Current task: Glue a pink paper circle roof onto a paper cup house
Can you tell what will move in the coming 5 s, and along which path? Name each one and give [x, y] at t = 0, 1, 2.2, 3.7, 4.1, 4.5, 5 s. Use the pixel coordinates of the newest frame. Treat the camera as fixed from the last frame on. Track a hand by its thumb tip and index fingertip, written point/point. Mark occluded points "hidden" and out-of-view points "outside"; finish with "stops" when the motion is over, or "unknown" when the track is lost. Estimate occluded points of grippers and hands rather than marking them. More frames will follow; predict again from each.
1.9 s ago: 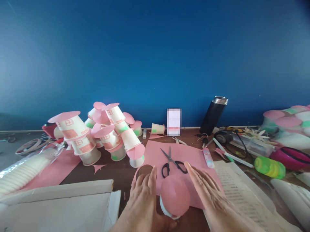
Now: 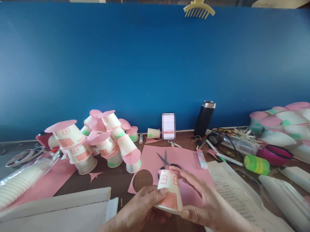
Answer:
left hand: [166, 187]/[174, 204] [174, 199]/[175, 196] [164, 204]/[167, 177] [164, 203]/[163, 178] [169, 208]/[165, 182] [173, 210]/[165, 181] [171, 210]/[165, 185]
right hand: [180, 211]/[176, 168] [190, 194]/[178, 163] [192, 195]/[188, 163] [165, 211]/[164, 176] [166, 215]/[163, 177] [164, 217]/[160, 183] [163, 222]/[162, 180]

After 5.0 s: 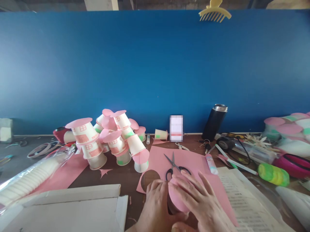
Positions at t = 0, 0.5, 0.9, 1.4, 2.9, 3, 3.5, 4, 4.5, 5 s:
left hand: [180, 213]/[174, 188] [179, 211]/[172, 188] [177, 209]/[173, 188] [179, 210]/[173, 191] [181, 200]/[170, 187] [181, 203]/[170, 189] [179, 207]/[170, 189] [182, 200]/[171, 189] [185, 209]/[176, 187] [178, 212]/[175, 190]
right hand: [174, 224]/[173, 182] [176, 219]/[178, 177] [175, 214]/[178, 175] [179, 212]/[184, 172] [177, 219]/[186, 174] [176, 220]/[185, 174] [175, 222]/[185, 175] [181, 210]/[201, 170] [180, 231]/[181, 176] [184, 199]/[169, 185]

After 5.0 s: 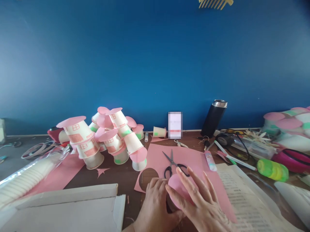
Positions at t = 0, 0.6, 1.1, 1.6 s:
left hand: [177, 210]/[174, 188] [181, 208]/[174, 185] [173, 203]/[176, 180] [182, 211]/[176, 188]
right hand: [182, 197]/[167, 184] [188, 215]/[181, 177] [222, 213]/[204, 170] [186, 211]/[179, 174]

